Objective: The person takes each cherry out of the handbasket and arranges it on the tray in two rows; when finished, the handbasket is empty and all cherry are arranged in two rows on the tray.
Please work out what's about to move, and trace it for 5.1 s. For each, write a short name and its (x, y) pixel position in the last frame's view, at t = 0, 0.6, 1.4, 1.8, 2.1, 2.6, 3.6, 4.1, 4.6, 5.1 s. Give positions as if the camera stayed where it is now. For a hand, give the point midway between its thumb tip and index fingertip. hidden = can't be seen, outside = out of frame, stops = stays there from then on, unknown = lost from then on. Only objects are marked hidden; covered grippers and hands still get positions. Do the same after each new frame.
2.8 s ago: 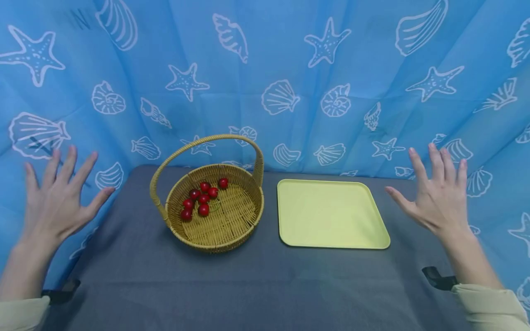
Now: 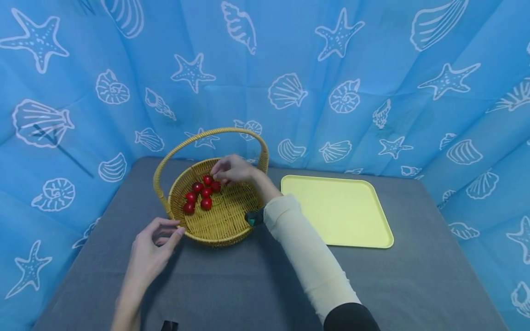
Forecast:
red cherry: (215, 187) (214, 188) (213, 183) (214, 179) (226, 179) (268, 176) (306, 177) (301, 177) (296, 181) (297, 183)
right hand: (219, 176) (218, 187) (214, 184) (216, 181) (228, 182) (271, 179) (308, 178) (304, 178) (299, 182) (301, 183)

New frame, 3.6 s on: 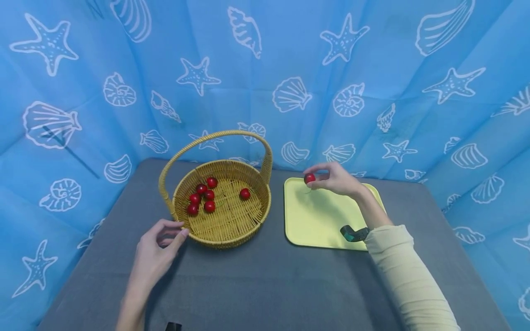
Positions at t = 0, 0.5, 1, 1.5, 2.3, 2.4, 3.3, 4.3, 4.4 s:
red cherry: (310, 179) (304, 179) (299, 184) stops
red cherry: (245, 194) (245, 194) (245, 194) (245, 194) (245, 194) (245, 194) (245, 194) (236, 208) (233, 210)
right hand: (311, 181) (307, 181) (303, 185) (305, 186) (293, 177) (287, 179) (231, 183) (221, 198) (222, 199)

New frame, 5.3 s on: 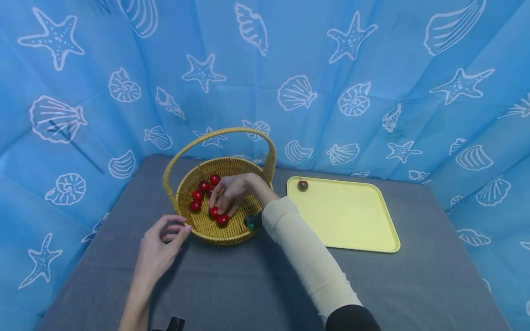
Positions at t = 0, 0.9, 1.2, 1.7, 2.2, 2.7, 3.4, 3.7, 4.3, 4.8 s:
red cherry: (214, 212) (213, 213) (215, 205) (231, 193) (269, 181) (308, 167) (324, 177) (326, 184) (324, 186) (323, 188)
right hand: (221, 210) (217, 216) (219, 208) (235, 195) (275, 184) (310, 169) (327, 178) (330, 186) (327, 188) (328, 183)

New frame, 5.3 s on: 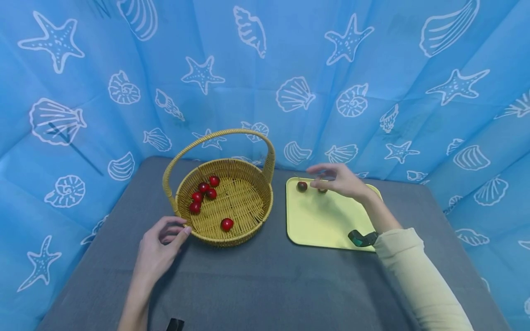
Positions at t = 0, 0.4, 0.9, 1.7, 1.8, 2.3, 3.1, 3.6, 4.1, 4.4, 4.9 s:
red cherry: (227, 224) (227, 224) (227, 224) (227, 224) (227, 224) (227, 224) (219, 230) (217, 233) (215, 228) (221, 214) (254, 195)
right hand: (315, 178) (300, 182) (268, 187) (220, 197) (218, 197) (216, 203) (218, 220) (219, 229) (219, 226) (224, 213) (260, 196)

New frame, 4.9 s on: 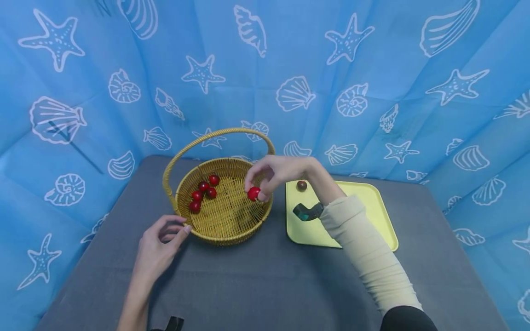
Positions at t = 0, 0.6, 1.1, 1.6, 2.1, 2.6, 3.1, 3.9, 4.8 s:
red cherry: (254, 194) (312, 179) (339, 173) (343, 182) (339, 187) stops
right hand: (259, 195) (316, 182) (343, 173) (345, 185) (341, 188) (342, 188) (344, 180) (310, 173) (240, 175)

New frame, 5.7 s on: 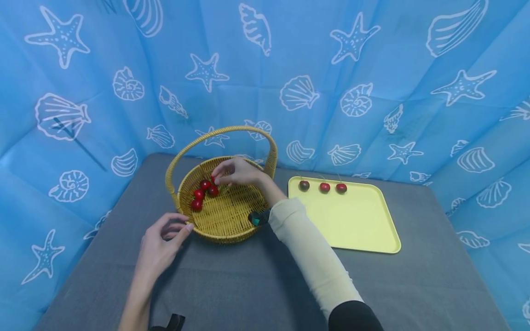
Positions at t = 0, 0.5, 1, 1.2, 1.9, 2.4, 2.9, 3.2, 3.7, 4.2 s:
red cherry: (213, 191) (212, 191) (211, 197) (212, 197) (224, 183) (245, 181) (299, 174) (332, 170) (357, 181) (359, 189)
right hand: (219, 180) (220, 189) (217, 198) (217, 199) (225, 184) (248, 184) (304, 180) (334, 175) (359, 183) (359, 191)

